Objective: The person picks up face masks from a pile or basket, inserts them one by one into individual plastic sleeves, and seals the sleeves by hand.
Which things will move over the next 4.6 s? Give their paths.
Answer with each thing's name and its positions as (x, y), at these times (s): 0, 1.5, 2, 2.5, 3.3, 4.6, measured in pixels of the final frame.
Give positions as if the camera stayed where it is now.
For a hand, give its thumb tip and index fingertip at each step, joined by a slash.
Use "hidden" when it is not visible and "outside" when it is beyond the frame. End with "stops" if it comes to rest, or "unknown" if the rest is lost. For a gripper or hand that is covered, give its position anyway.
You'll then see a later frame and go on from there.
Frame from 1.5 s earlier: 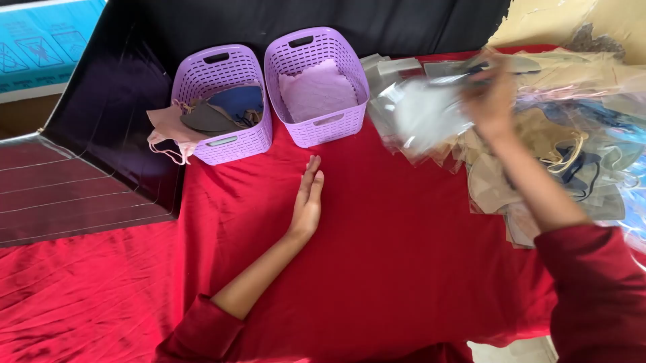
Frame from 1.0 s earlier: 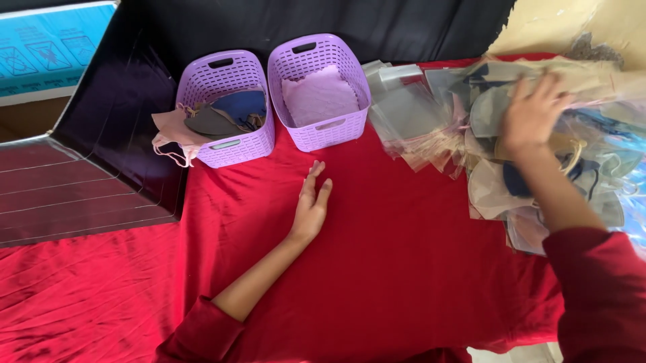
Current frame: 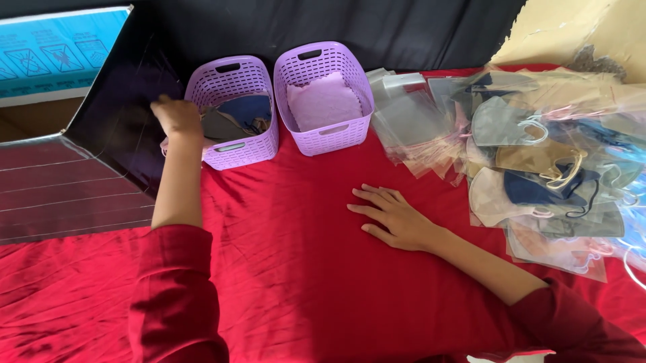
pink face mask: (182, 141) (363, 193) (367, 233) (367, 233) (367, 233) (398, 201)
clear plastic sleeve: hidden (409, 128) (407, 131) (407, 134) (309, 244) (302, 167)
left hand: (183, 120)/(184, 117) (354, 166)/(360, 166) (356, 195)/(358, 187) (334, 176)/(348, 180) (315, 196)/(337, 201) (316, 168)/(318, 168)
right hand: (363, 226)/(349, 211) (408, 155)/(411, 150) (417, 154)/(413, 154) (406, 152)/(408, 146) (359, 259)/(361, 256) (415, 186)/(411, 182)

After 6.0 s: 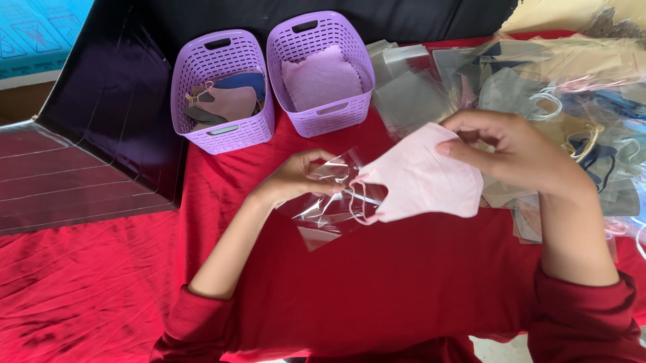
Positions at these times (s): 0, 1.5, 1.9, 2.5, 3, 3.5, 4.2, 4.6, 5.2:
pink face mask: (424, 176) (419, 172) (421, 184) (426, 172) (400, 188) (389, 217) (374, 220) (363, 214) (360, 221)
clear plastic sleeve: (325, 202) (327, 218) (325, 207) (336, 217) (338, 228) (338, 224) (346, 228) (346, 223) (354, 225)
left hand: (340, 191)/(342, 166) (333, 199)/(335, 194) (338, 199)/(347, 178) (336, 213)/(359, 174) (350, 224)/(373, 193) (355, 215)/(372, 191) (353, 208)/(368, 195) (354, 201)/(366, 185) (362, 204)/(379, 185)
right hand: (441, 150)/(433, 151) (430, 148)/(420, 150) (440, 157)/(432, 160) (437, 145)/(428, 148) (411, 162)/(402, 139) (385, 184)/(371, 174) (382, 192)/(361, 159) (388, 190)/(368, 153) (383, 193)/(377, 184)

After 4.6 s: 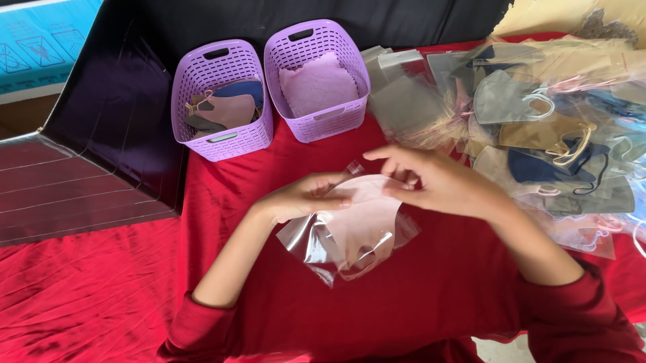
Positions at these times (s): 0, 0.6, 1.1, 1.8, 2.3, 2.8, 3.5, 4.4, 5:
pink face mask: (361, 217) (358, 223) (353, 221) (356, 226) (353, 221) (350, 206) (351, 198) (589, 83) (594, 82)
clear plastic sleeve: (345, 226) (352, 228) (358, 218) (360, 222) (356, 217) (351, 196) (354, 191) (591, 84) (596, 84)
left hand: (352, 204)/(365, 188) (360, 207)/(377, 188) (358, 191)/(372, 168) (357, 195)/(371, 174) (352, 177)/(363, 154) (349, 177)/(342, 151) (342, 172)/(328, 151) (337, 172)/(324, 148) (280, 134)/(290, 130)
right hand: (385, 193)/(365, 157) (380, 196)/(374, 187) (370, 184)/(361, 169) (374, 184)/(361, 161) (366, 171)/(350, 156) (348, 191)/(345, 162) (372, 186)/(372, 146) (640, 86)/outside (376, 205)/(365, 183)

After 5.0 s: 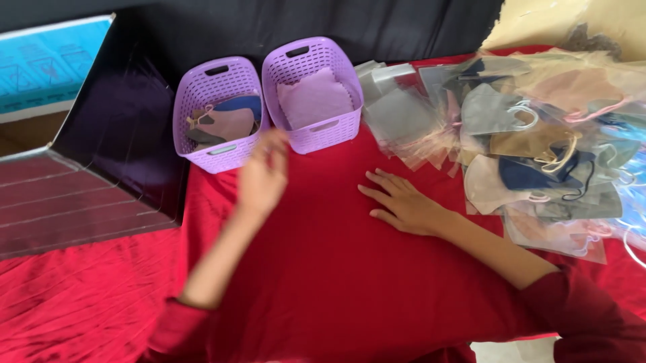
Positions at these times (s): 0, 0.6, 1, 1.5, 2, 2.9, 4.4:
pink face mask: (228, 123) (236, 120) (236, 120) (314, 98) (390, 233) (380, 249) (374, 223)
clear plastic sleeve: hidden hidden hidden (404, 123) (403, 124) (322, 253) (306, 212)
left hand: (277, 147)/(287, 143) (257, 132)/(256, 126) (238, 123)/(226, 128) (292, 136)/(302, 128) (379, 267)/(381, 246) (295, 183)/(348, 218) (314, 215)/(312, 202)
right hand: (372, 214)/(361, 193) (375, 213)/(364, 194) (375, 214)/(363, 195) (401, 159)/(404, 137) (411, 155)/(414, 155) (361, 230)/(360, 236) (400, 241)/(396, 238)

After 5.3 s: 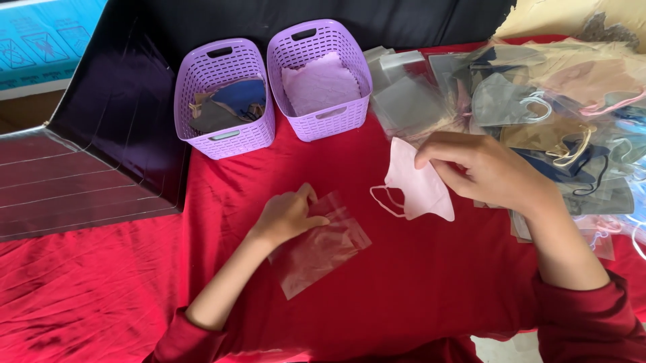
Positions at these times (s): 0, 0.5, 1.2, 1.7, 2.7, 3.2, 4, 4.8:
pink face mask: (419, 184) (413, 169) (408, 185) (378, 212) (358, 249) (352, 244) (349, 246) (337, 207)
clear plastic sleeve: (318, 245) (331, 211) (340, 236) (344, 252) (348, 269) (351, 254) (355, 247) (333, 197)
left hand: (330, 221)/(310, 204) (325, 198)/(322, 189) (341, 232)/(348, 204) (348, 229)/(352, 210) (349, 222)/(354, 223) (349, 213)/(359, 206) (360, 222)/(369, 212) (345, 215)/(332, 176)
right hand: (433, 162)/(422, 172) (442, 170)/(446, 157) (421, 171)/(414, 165) (383, 199)/(372, 185) (359, 217)/(352, 217) (360, 210)/(348, 199) (364, 203)/(355, 183) (342, 226)/(346, 188)

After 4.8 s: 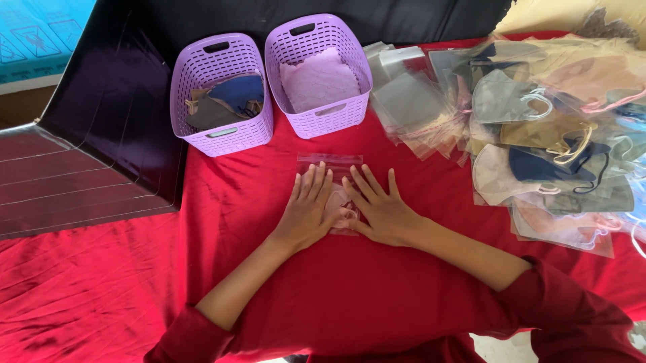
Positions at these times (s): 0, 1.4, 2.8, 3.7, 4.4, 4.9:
pink face mask: (337, 205) (512, 152) stops
dark gray face mask: (210, 114) (210, 114) (224, 107) (296, 61) (378, 215) (370, 229)
clear plastic sleeve: (333, 195) (515, 158) stops
clear plastic sleeve: hidden hidden (409, 98) (411, 104) (409, 111) (333, 192)
left hand: (345, 213)/(331, 173) (351, 207)/(345, 178) (201, 94)/(205, 99) (264, 48)/(269, 49) (366, 230)/(368, 234) (287, 170)/(355, 193)
right hand: (342, 224)/(345, 185) (417, 185)/(420, 172) (363, 220)/(350, 195) (417, 139)/(416, 128) (425, 129)/(419, 121) (359, 208)/(356, 213)

